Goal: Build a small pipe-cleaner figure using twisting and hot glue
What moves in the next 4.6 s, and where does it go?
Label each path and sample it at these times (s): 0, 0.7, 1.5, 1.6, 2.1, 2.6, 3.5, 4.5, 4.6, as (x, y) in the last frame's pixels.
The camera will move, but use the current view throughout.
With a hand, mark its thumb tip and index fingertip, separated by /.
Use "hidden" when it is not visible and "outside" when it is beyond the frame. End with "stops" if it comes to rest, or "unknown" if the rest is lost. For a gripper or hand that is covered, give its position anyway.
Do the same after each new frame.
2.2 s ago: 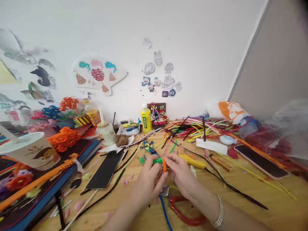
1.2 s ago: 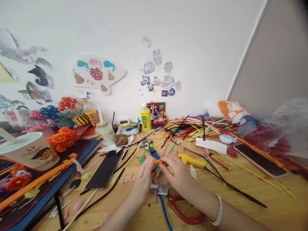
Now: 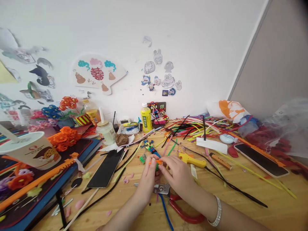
green and orange pipe-cleaner piece: (158, 163) (159, 162) (162, 159) stops
left hand: (155, 157)/(158, 162) (155, 158)/(159, 160) (163, 160)/(160, 160) (164, 160)/(161, 160) (162, 159)/(162, 167) (160, 164)/(161, 167) (161, 158)/(162, 164) (162, 161)/(163, 165) (162, 161)/(163, 165)
right hand: (160, 165)/(158, 164) (159, 166)/(157, 166) (163, 161)/(161, 161) (163, 161)/(161, 161) (162, 162)/(164, 163) (162, 164)/(162, 162) (166, 157)/(162, 157) (166, 158)/(161, 156) (166, 158)/(161, 154)

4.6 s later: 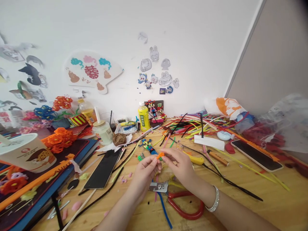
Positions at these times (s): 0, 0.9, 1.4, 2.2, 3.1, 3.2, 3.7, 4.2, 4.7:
green and orange pipe-cleaner piece: (161, 156) (159, 157) (159, 157) (160, 157) (158, 155) (156, 153) (154, 150) (157, 152) (157, 152)
left hand: (160, 159)/(160, 164) (158, 158)/(159, 166) (156, 157)/(160, 166) (157, 160)/(162, 169) (156, 156)/(157, 163) (152, 154)/(154, 161) (149, 153)/(153, 157) (156, 156)/(157, 167) (156, 156)/(158, 166)
right hand: (164, 157)/(158, 153) (162, 156)/(162, 155) (162, 155)/(160, 154) (163, 156)/(160, 156) (165, 154)/(161, 151) (162, 157)/(158, 155) (164, 161)/(159, 159) (168, 153)/(172, 162) (168, 155)/(171, 163)

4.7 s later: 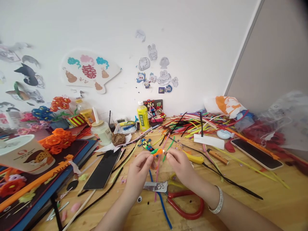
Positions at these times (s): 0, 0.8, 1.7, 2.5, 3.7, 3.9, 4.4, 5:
green and orange pipe-cleaner piece: (156, 152) (156, 151) (155, 152) (155, 151) (155, 151) (154, 151) (153, 151) (164, 164)
small yellow lighter: (167, 155) (165, 154) (163, 155) (164, 155) (164, 155) (166, 154) (167, 170) hidden
left hand: (155, 156)/(157, 166) (153, 156)/(155, 166) (152, 156)/(153, 168) (152, 156)/(153, 167) (152, 155)/(153, 166) (151, 155)/(152, 167) (149, 153)/(153, 159) (158, 161)/(159, 169)
right hand: (167, 155)/(170, 163) (165, 155)/(166, 161) (162, 158)/(162, 160) (164, 157)/(163, 162) (164, 157)/(163, 161) (165, 155)/(166, 161) (164, 170)/(166, 168) (160, 160)/(155, 159)

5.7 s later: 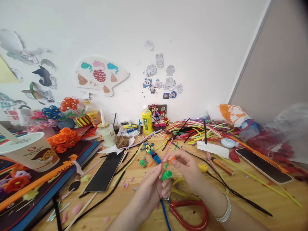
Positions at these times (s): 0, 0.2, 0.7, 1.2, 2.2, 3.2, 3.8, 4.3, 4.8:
green and orange pipe-cleaner piece: (167, 171) (164, 166) stops
left hand: (162, 165)/(163, 177) (161, 165)/(156, 175) (160, 165)/(156, 176) (159, 164)/(155, 174) (162, 165)/(161, 163) (163, 166)/(162, 163) stops
right hand: (171, 160)/(168, 162) (171, 163)/(169, 164) (173, 166)/(169, 167) (170, 166)/(166, 170) (169, 165)/(167, 168) (168, 163)/(169, 169) (168, 161)/(169, 168) (168, 162)/(170, 170) (168, 163)/(167, 170)

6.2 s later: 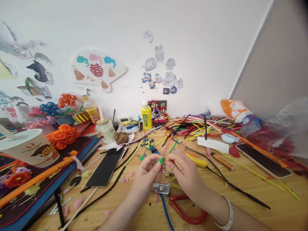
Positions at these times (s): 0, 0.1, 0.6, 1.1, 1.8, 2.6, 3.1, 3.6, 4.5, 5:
green and orange pipe-cleaner piece: (162, 160) (162, 160) (162, 160) (161, 159) (161, 160) (160, 157) (145, 146) (137, 143) (139, 146) (141, 148)
scissors with red and yellow handles: (172, 193) (172, 193) (172, 193) (172, 193) (172, 193) (172, 193) (172, 193) (172, 193) (170, 177) (168, 170)
left hand: (163, 163)/(162, 159) (162, 163)/(162, 159) (162, 163)/(161, 159) (161, 162)/(161, 159) (161, 163)/(161, 159) (161, 160)/(160, 156) (147, 149)/(143, 146) (140, 146)/(136, 145) (139, 151)/(137, 147) (141, 152)/(138, 147)
right hand: (167, 160)/(167, 167) (167, 160)/(167, 168) (168, 160)/(168, 167) (169, 159)/(167, 161) (167, 160)/(167, 166) (169, 155)/(167, 155) (186, 139)/(184, 137) (193, 154)/(189, 153) unknown

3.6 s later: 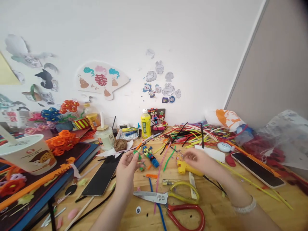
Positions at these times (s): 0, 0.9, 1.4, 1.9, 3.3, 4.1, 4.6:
green and orange pipe-cleaner piece: (137, 151) (139, 154) (141, 155) (145, 157) (134, 153) (129, 155) (130, 156)
scissors with red and yellow handles: (169, 201) (168, 185) (167, 178) hidden (166, 199) stops
left hand: (140, 153)/(135, 152) (139, 158)/(137, 154) (141, 160)/(138, 155) (145, 162)/(145, 158) (135, 156)/(133, 151) (128, 149)/(126, 150) (128, 149)/(127, 150)

